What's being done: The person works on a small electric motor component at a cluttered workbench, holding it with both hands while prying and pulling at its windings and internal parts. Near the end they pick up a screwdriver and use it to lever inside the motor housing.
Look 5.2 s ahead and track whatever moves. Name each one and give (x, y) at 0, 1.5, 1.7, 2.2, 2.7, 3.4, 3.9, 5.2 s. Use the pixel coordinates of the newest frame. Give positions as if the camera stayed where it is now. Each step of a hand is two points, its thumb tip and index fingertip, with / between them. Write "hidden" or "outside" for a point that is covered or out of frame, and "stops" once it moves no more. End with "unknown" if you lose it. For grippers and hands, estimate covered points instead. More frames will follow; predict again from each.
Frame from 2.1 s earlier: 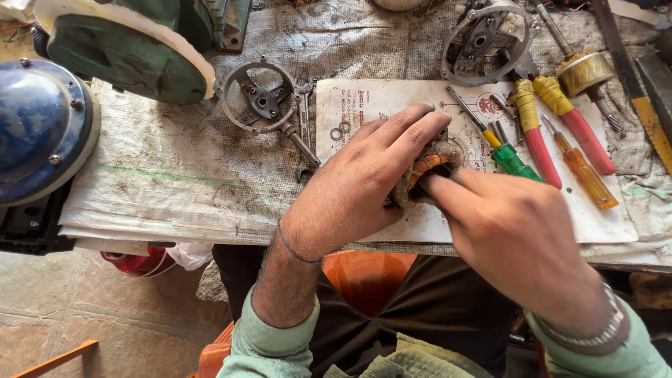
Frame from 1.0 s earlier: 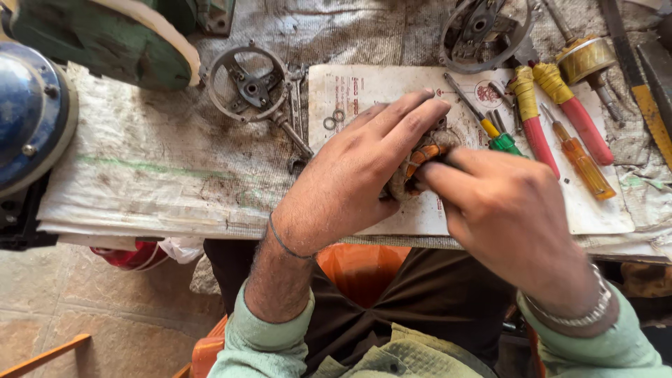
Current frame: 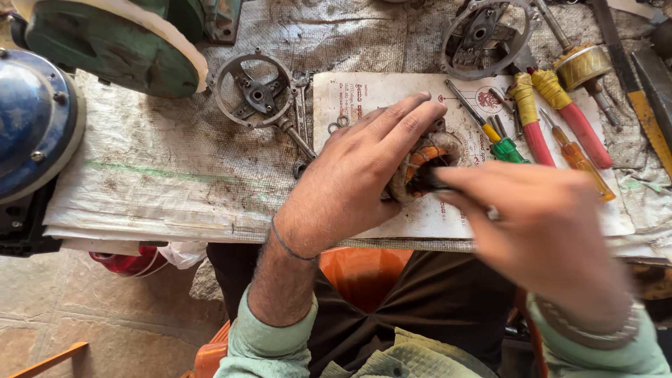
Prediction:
motor stator with copper windings: (425, 166) (397, 158) (393, 157) (390, 154) (394, 155) (393, 155) (419, 159) (438, 160)
dark square of sandpaper: (433, 180) (482, 137) stops
thin tool with grey and yellow handle: hidden hidden hidden hidden outside outside (567, 251) (485, 236)
left hand: (398, 205)/(438, 101) (378, 198)/(410, 108) (375, 196)/(404, 105) (373, 194)/(403, 102) (377, 193)/(405, 103) (377, 195)/(407, 103) (403, 200)/(432, 103) (415, 204)/(430, 98)
right hand: (440, 194)/(434, 172) outside outside (650, 163)/outside outside outside (563, 261)/(609, 252) (461, 224)/(465, 206)

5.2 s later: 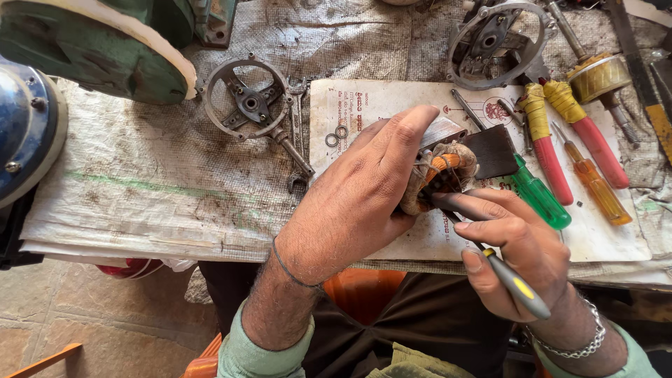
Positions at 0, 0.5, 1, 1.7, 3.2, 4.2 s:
motor stator with copper windings: (441, 173) (440, 170) (440, 171) (436, 176) (431, 178) (425, 180)
thin tool with grey and yellow handle: (489, 253) (495, 246) (515, 241) (506, 267) (501, 259) (478, 261)
left hand: (416, 217)/(435, 108) (414, 220)/(429, 124) (417, 218)/(430, 121) (412, 219)/(421, 133) (406, 220)/(423, 134) (377, 208)/(419, 132)
right hand: (464, 239)/(469, 220) (451, 229)/(453, 205) (469, 217)/(463, 201) (462, 232)/(459, 216) (460, 235)/(455, 215) (454, 240)/(441, 218)

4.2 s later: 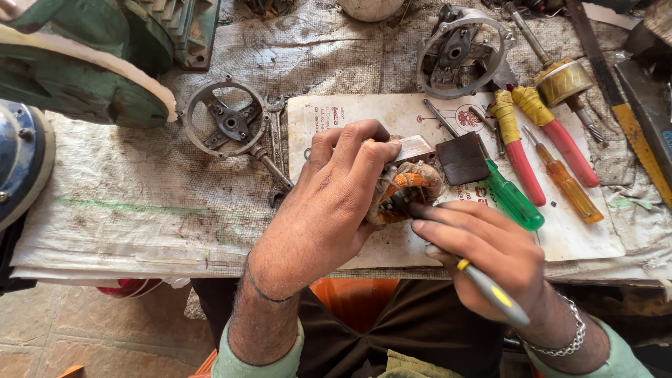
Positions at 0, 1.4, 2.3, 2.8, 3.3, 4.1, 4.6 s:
thin tool with grey and yellow handle: (464, 265) (466, 287) (469, 281) (477, 275) (475, 278) (468, 266) (487, 243)
left hand: (364, 217)/(396, 141) (369, 217)/(395, 142) (375, 219)/(395, 142) (375, 220)/(395, 142) (372, 224)/(395, 144) (379, 221)/(394, 142) (380, 219)/(399, 141)
right hand: (440, 244)/(425, 223) (425, 255)/(423, 233) (429, 249)/(423, 232) (435, 245)/(428, 228) (430, 248)/(424, 228) (425, 232)/(425, 218) (442, 211)/(441, 204)

